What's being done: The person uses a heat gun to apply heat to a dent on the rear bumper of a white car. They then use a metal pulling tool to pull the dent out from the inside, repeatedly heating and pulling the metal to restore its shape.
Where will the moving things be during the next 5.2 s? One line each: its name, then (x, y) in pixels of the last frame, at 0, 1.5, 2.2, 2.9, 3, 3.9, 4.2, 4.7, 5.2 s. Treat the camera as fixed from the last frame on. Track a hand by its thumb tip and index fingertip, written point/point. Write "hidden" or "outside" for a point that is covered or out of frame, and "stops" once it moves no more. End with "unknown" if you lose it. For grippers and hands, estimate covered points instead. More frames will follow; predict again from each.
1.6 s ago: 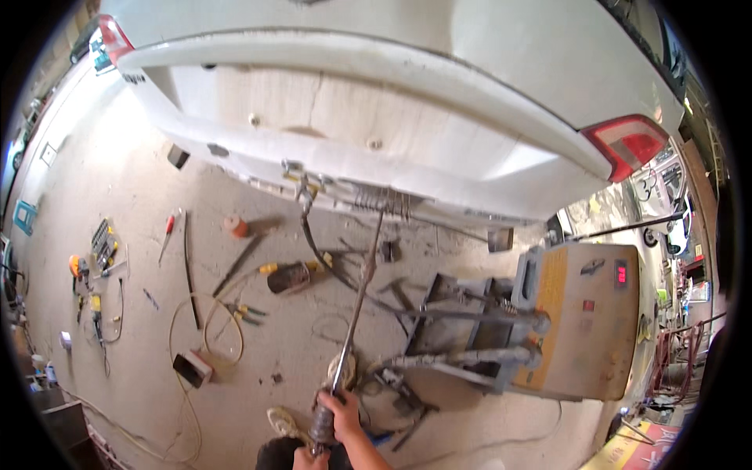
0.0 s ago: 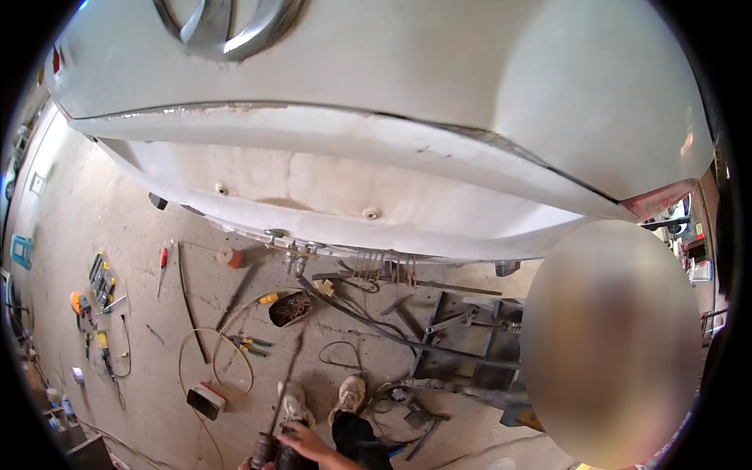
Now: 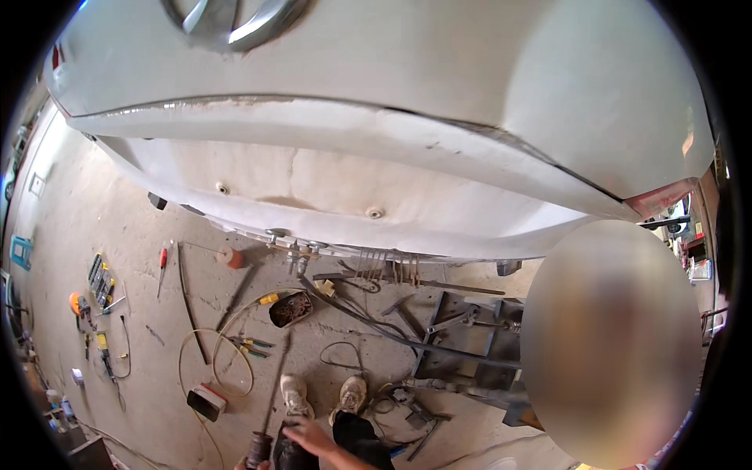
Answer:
slide hammer with hook: (270, 409) (233, 321) stops
thin steel rod: (432, 283) (451, 275) (368, 316) hidden hidden hidden hidden hidden hidden
copper pull tab: hidden (423, 245) (423, 245) (422, 244) (424, 245) (424, 237) (425, 243) (431, 267) hidden
left hand: (263, 463)/(256, 458) (254, 296)/(254, 291) (320, 338)/(310, 317) (233, 359)/(229, 359) (240, 366)/(237, 365) (293, 199)/(279, 162) (283, 190)/(285, 159) (267, 180)/(272, 150) (264, 183)/(262, 146)
right hand: (285, 430)/(286, 423) (488, 280)/(472, 272) (386, 311)/(372, 312) (424, 279)/(409, 275) (424, 269)/(410, 270) (427, 259)/(418, 274) (426, 265)/(420, 282) (432, 280)/(426, 283) (410, 264)/(415, 274)

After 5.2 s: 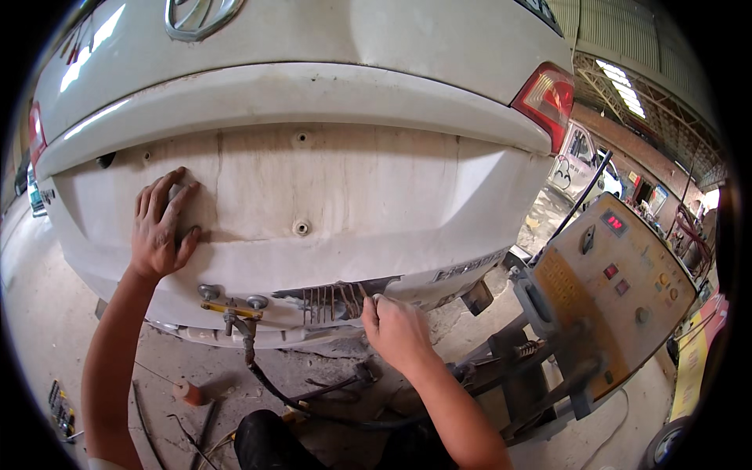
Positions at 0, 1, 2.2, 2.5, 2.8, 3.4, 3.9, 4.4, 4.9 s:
copper pull tab: (333, 303) (333, 303) (333, 303) (333, 303) (333, 303) (333, 303) (336, 302) (340, 301) (344, 324)
right hand: (365, 301)/(377, 317) (361, 302)/(362, 325) (349, 305)/(363, 319) (349, 303)/(348, 325) (358, 303)/(366, 303) (366, 318)/(362, 329) (332, 309)/(346, 326) (336, 309)/(346, 323) (350, 324)/(341, 332)

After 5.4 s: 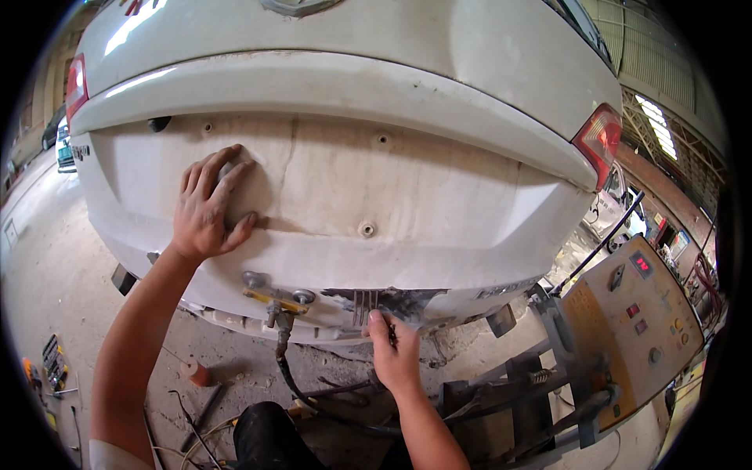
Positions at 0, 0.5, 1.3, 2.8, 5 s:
right hand: (373, 316)/(369, 332) (380, 318)/(389, 335) (376, 323)/(386, 332) (366, 326)/(363, 343) (367, 308)/(360, 331)

